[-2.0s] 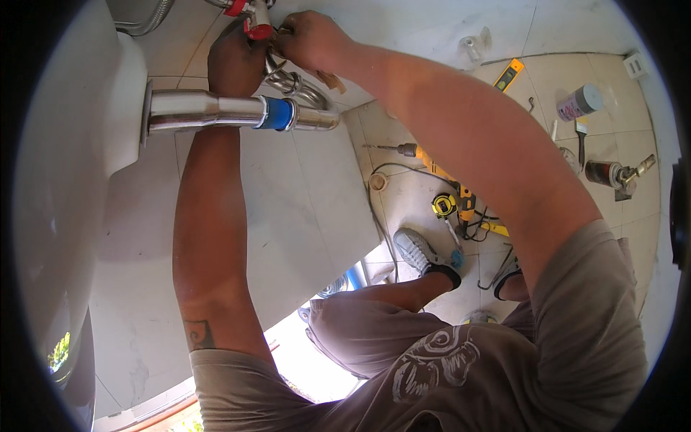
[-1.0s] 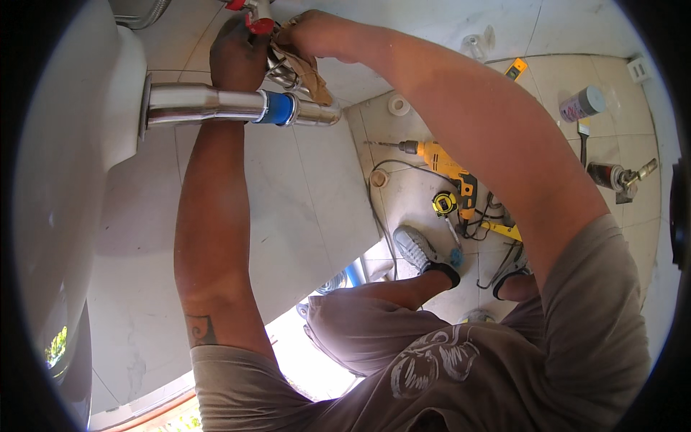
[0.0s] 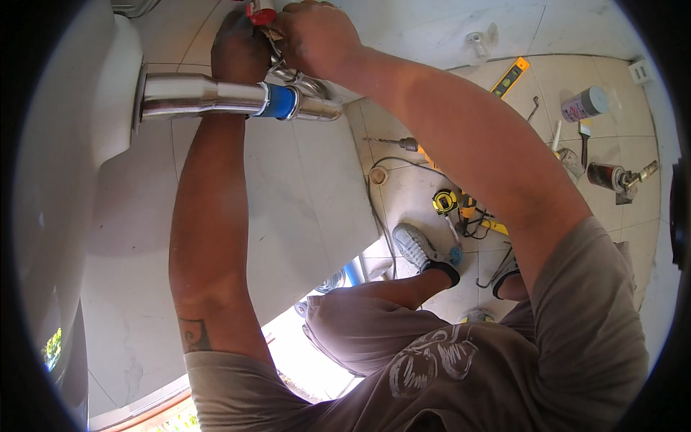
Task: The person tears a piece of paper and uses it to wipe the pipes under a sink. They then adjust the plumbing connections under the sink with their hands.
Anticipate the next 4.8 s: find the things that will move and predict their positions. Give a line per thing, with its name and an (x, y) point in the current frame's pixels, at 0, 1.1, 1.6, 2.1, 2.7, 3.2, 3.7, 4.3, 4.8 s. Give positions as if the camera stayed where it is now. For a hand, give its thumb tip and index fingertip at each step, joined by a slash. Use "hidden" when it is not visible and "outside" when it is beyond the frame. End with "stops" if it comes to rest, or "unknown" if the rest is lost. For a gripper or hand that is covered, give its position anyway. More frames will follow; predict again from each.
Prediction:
piece of brown paper: hidden (289, 18) (296, 43) (298, 16) (316, 53) (331, 76) (279, 29) hidden hidden
left hand: (254, 27)/(258, 14) (273, 31)/(267, 17) (274, 34)/(267, 21) (275, 29)/(265, 19) (270, 24)/(263, 22) (272, 30)/(269, 18) (261, 31)/(255, 22) stops
right hand: (280, 34)/(279, 28) (272, 30)/(289, 19) (281, 30)/(292, 34) (281, 32)/(296, 39) (286, 33)/(298, 37) (284, 48)/(292, 50) (360, 65)/(359, 41) (281, 24)/(281, 21) (285, 31)/(279, 28)

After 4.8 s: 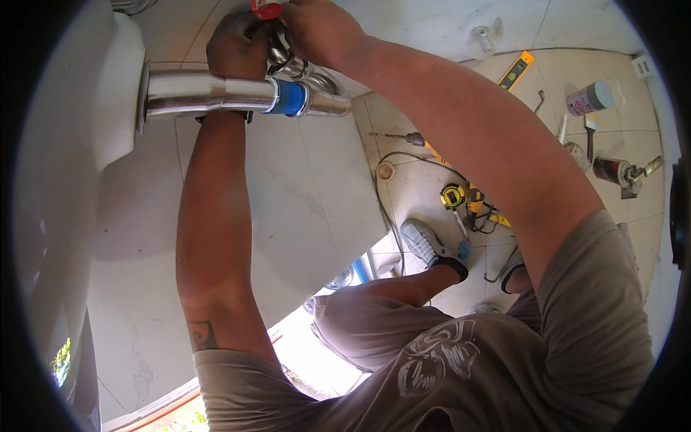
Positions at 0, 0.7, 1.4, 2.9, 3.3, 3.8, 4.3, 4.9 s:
left hand: (268, 23)/(264, 17) (276, 25)/(271, 17) (279, 23)/(266, 19) (285, 20)/(251, 30) (277, 17)/(246, 25) (263, 20)/(240, 35) (272, 18)/(244, 30) (263, 22)/(244, 31)
right hand: (290, 27)/(283, 24) (284, 31)/(290, 32) (292, 32)/(286, 25) (289, 21)/(293, 20) (295, 21)/(297, 26) stops

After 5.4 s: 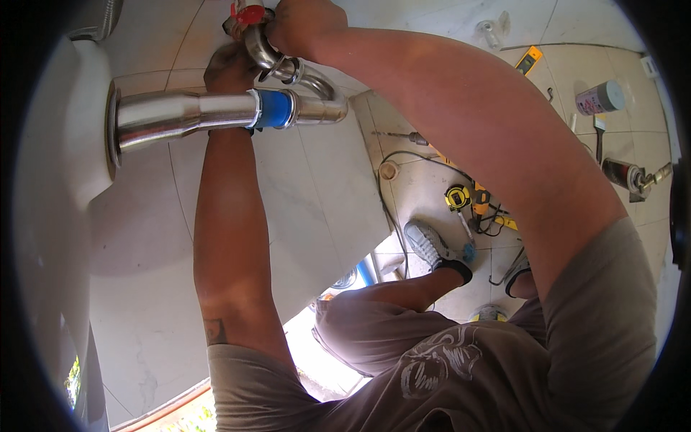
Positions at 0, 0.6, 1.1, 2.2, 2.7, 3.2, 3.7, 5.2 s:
left hand: (249, 44)/(245, 44) (246, 36)/(243, 40) (243, 37)/(236, 39) (249, 23)/(235, 35) (244, 25)/(236, 39) (245, 38)/(240, 40) (255, 54)/(245, 46) (336, 158)/(325, 135)
right hand: (277, 25)/(286, 26) (280, 21)/(285, 25) (279, 18)/(281, 18) (279, 19)/(287, 22) (280, 21)/(287, 25) (285, 22)/(291, 23) (296, 30)/(295, 30) (503, 158)/(502, 139)

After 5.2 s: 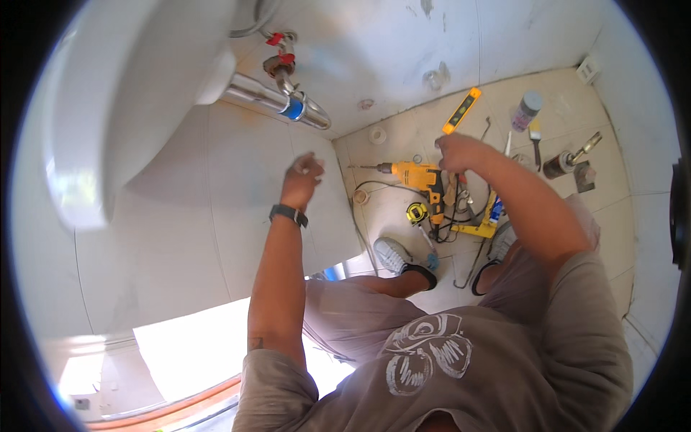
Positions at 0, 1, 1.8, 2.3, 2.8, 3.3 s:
left hand: (320, 165)/(313, 153) (390, 259)/(375, 215) (430, 245)/(423, 219) (440, 237)/(435, 214) (435, 240)/(432, 217) (434, 245)/(429, 225)
right hand: (443, 163)/(442, 153) (564, 307)/(561, 302) (525, 331)/(525, 326) (523, 349)/(526, 344) (524, 358)/(528, 352) (537, 375)/(542, 368)

